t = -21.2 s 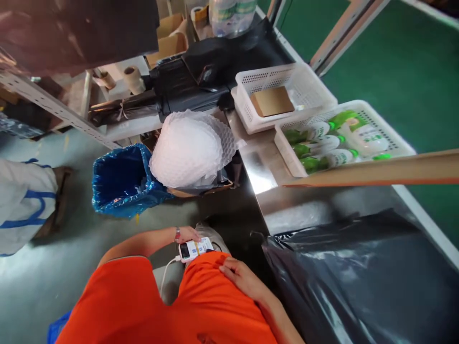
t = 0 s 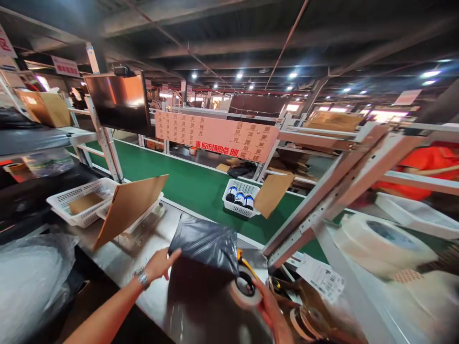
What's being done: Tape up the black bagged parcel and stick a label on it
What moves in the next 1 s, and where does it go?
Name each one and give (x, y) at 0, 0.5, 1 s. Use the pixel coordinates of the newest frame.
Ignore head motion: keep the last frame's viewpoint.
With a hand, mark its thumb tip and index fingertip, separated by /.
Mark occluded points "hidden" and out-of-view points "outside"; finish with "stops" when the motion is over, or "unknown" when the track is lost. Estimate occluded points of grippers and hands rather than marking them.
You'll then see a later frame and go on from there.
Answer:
tape roll with yellow dispenser: (245, 285) (222, 317) outside
left hand: (185, 251)/(176, 261) (194, 280)/(172, 291) (196, 265)/(198, 236)
right hand: (252, 279)/(249, 278) (231, 311)/(229, 307) outside

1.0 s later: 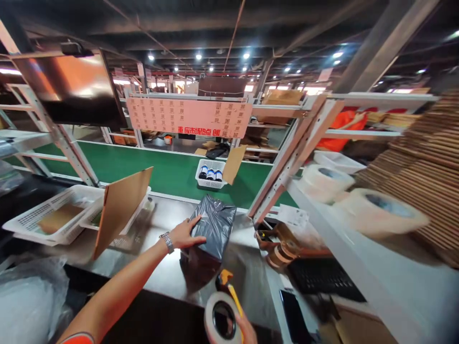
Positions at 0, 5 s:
tape roll with yellow dispenser: (224, 315) (219, 262)
right hand: (231, 308)/(232, 290) (221, 264)/(221, 259)

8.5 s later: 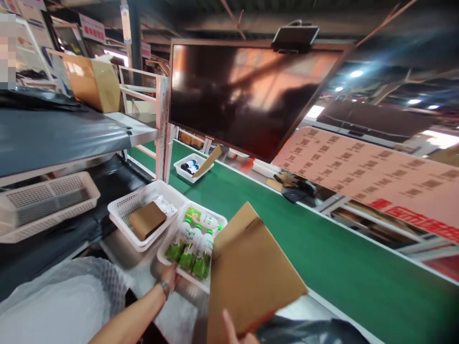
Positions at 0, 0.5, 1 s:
black plastic-bagged parcel: (316, 333) (316, 333) outside

